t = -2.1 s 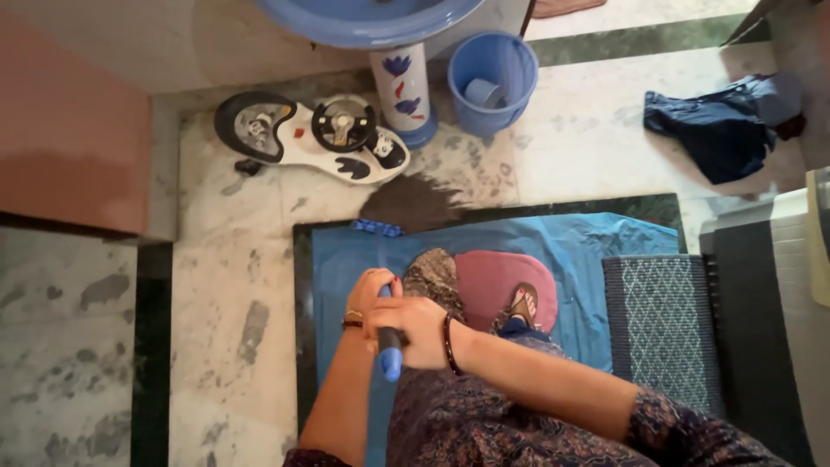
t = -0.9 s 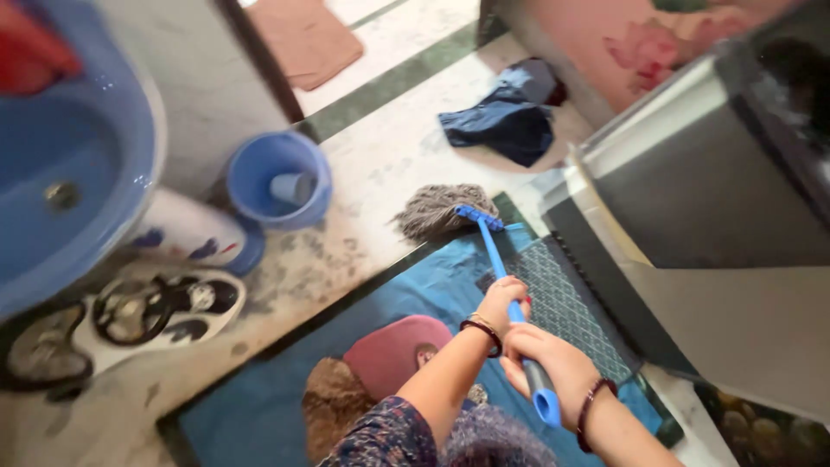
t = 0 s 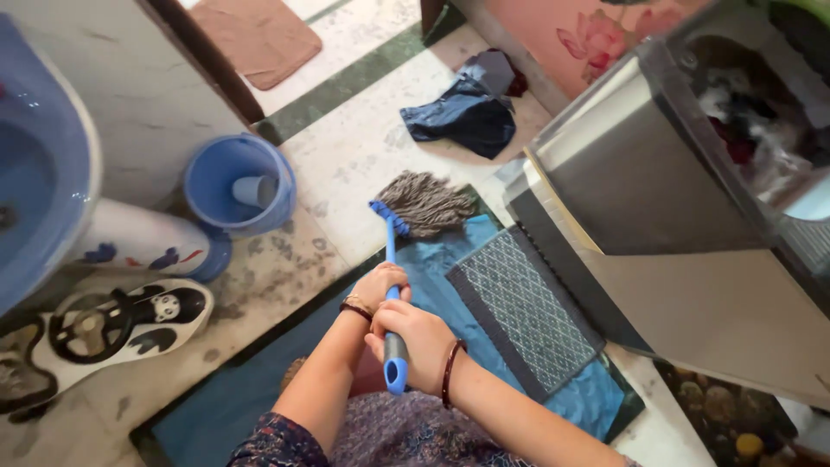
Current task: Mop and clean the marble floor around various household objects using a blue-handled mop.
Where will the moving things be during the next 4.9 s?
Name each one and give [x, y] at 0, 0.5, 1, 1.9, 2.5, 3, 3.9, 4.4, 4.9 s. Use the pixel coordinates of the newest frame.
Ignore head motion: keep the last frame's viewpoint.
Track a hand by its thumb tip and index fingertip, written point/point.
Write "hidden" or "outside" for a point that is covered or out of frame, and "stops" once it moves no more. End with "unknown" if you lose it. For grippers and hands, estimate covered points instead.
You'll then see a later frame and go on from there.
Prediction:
blue-handled string mop: [390, 253] [258, 356] outside [46, 401] [19, 389] outside [2, 427] outside outside
white and black ride-on toy car: [75, 340] [75, 340] [75, 340] [75, 340] [75, 340] [103, 346] [29, 426] outside outside
left hand: [406, 292]/[400, 291] [308, 359]/[307, 355] outside [29, 449]/[18, 437] [114, 369]/[131, 358] [153, 347]/[151, 337] [87, 455]/[63, 460] outside outside
right hand: [372, 339]/[384, 337] [231, 465]/[239, 450] outside outside outside outside outside outside outside

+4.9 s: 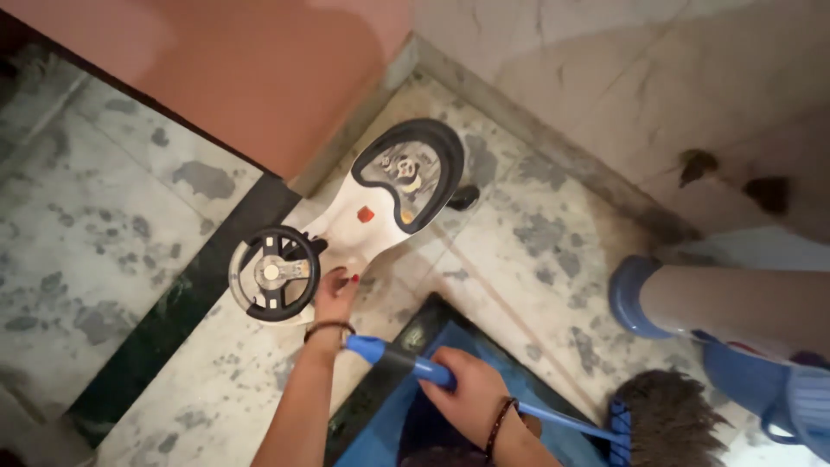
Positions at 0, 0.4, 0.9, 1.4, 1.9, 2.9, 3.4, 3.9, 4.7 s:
blue-handled string mop: [525, 407] outside outside outside outside [547, 414] [544, 335] [600, 228] [553, 192]
left hand: [353, 280]/[341, 272] [616, 428]/[604, 436] outside outside outside outside [552, 430]/[543, 426] [611, 290]/[611, 287] [561, 253]/[557, 256]
right hand: [422, 380]/[433, 371] [526, 428]/[537, 406] outside outside outside outside outside [663, 361]/[660, 334] [599, 302]/[588, 297]

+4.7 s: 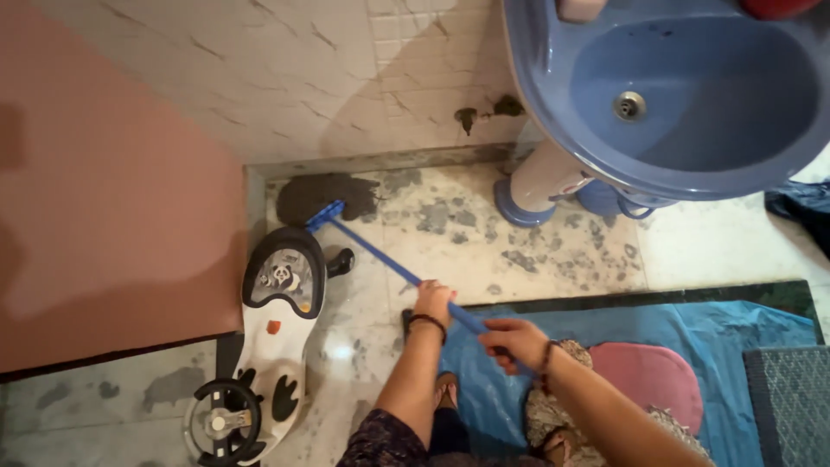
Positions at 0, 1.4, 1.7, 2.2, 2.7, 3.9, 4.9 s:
blue-handled string mop: [405, 274] [507, 371] [576, 383] [470, 375] [375, 322] [566, 406] [599, 419]
left hand: [453, 295]/[452, 298] [553, 424]/[550, 419] [605, 447]/[609, 448] [508, 421]/[508, 420] [403, 356]/[405, 355] outside [636, 450]/[626, 448]
right hand: [483, 338]/[478, 333] outside outside outside [398, 427]/[401, 421] outside outside

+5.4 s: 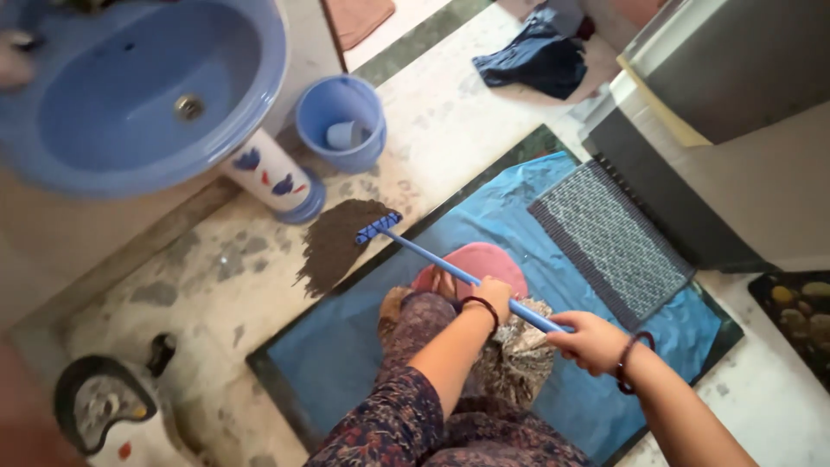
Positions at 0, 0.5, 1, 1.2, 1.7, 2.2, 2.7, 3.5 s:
blue-handled string mop: [451, 269] [500, 160] [456, 25] [445, 8] outside outside outside outside
left hand: [515, 300]/[506, 302] [542, 213]/[543, 212] [493, 67]/[500, 73] [463, 31]/[470, 40] outside outside outside outside
right hand: [548, 340]/[536, 330] [573, 219]/[567, 220] [481, 76]/[480, 81] [480, 25]/[481, 30] outside outside outside outside

